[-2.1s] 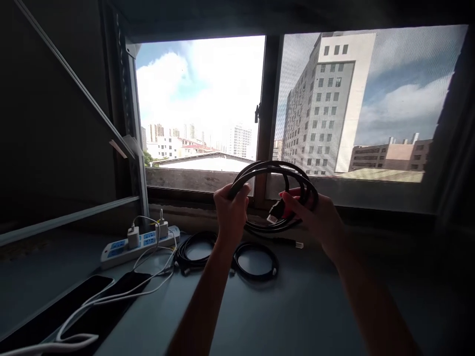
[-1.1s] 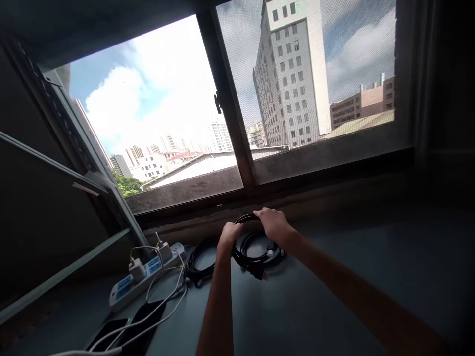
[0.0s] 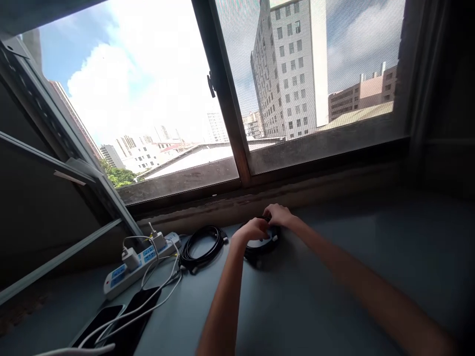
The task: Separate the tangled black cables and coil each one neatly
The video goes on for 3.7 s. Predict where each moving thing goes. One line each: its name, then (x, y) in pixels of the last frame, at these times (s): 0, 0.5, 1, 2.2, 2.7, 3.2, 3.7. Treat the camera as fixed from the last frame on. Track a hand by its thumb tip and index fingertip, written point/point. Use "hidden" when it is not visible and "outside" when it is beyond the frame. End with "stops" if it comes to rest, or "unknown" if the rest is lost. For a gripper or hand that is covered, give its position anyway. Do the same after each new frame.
left hand: (265, 239)/(270, 232) (268, 241)/(275, 232) (268, 232)/(277, 232) (247, 227)/(249, 222) stops

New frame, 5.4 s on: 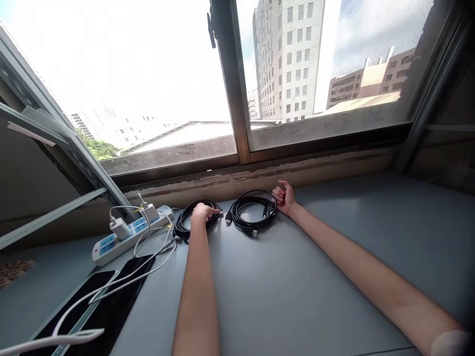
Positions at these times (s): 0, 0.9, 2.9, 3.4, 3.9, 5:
black HDMI cable: (196, 219) hidden (221, 161) (217, 163) (215, 144) (216, 158)
right hand: (277, 180)/(285, 193) (272, 179)/(275, 191) unknown

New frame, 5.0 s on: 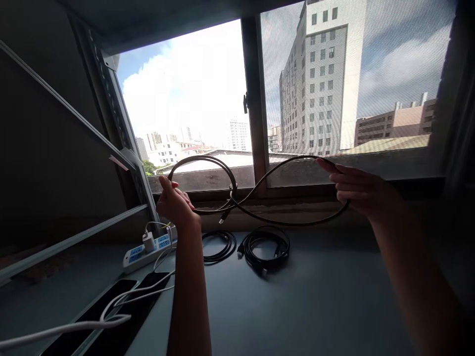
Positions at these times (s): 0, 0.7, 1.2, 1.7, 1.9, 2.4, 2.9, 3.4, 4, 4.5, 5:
black HDMI cable: (239, 196) (237, 201) (239, 193) (243, 210) (240, 209) (235, 206) (243, 212) (272, 228) (283, 230) (291, 208) (282, 211)
left hand: (162, 176)/(180, 189) (189, 163)/(202, 187) (215, 164)/(219, 186) (201, 164)/(207, 179) (185, 164)/(193, 180) (147, 163)/(171, 180) (183, 156)/(203, 175) (250, 177)/(251, 191) (253, 177)/(256, 189) (256, 183)/(263, 199) (268, 181)/(278, 209)

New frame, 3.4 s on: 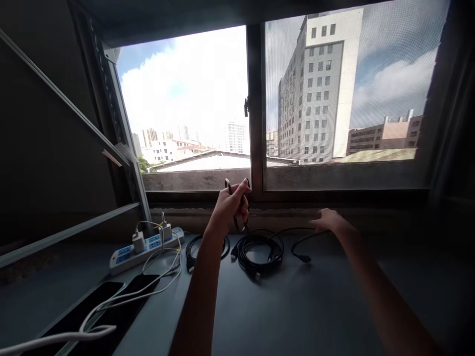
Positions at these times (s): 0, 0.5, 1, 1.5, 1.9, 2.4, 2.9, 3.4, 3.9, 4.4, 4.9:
black HDMI cable: (267, 232) (279, 235) (288, 213) (280, 215) (272, 213) (277, 212) (288, 199) (299, 225) (300, 203) (284, 205) (283, 213)
left hand: (249, 180)/(250, 194) (252, 180)/(254, 192) (255, 187)/(260, 202) (267, 184)/(276, 213) (267, 186)/(269, 212) (266, 176)/(266, 217) (273, 176)/(272, 217) (247, 168)/(250, 197) (269, 179)/(270, 183) (250, 175)/(247, 202) (270, 206)/(272, 226)
right hand: (312, 223)/(312, 221) (321, 249)/(328, 249) (333, 174)/(338, 190) (310, 188)/(300, 191) (282, 197)/(275, 188) (271, 192)/(267, 182) (271, 212)/(268, 188) (304, 191)/(287, 170) (327, 187)/(324, 166) (293, 190)/(286, 166) (286, 193)/(277, 180)

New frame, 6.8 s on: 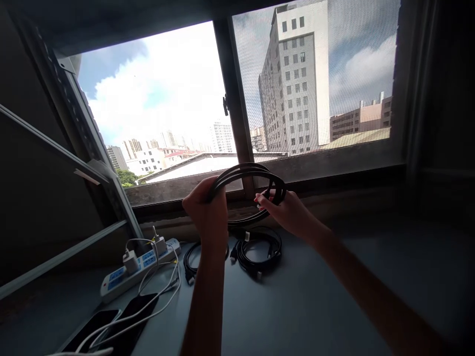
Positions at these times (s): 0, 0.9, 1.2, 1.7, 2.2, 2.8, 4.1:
black HDMI cable: (246, 195) (240, 199) (250, 194) (271, 193) (262, 201) (254, 205) (258, 239)
left hand: (224, 183)/(226, 181) (213, 187)/(215, 188) (222, 188)/(228, 184) (230, 190)/(239, 189) (223, 187)/(230, 185) (238, 193)/(232, 195) (251, 234)/(248, 227)
right hand: (258, 196)/(259, 206) (254, 199)/(251, 194) (264, 193)/(267, 203) (268, 202)/(275, 208) (255, 204)/(289, 241) (266, 185)/(259, 172) (267, 226)/(263, 219)

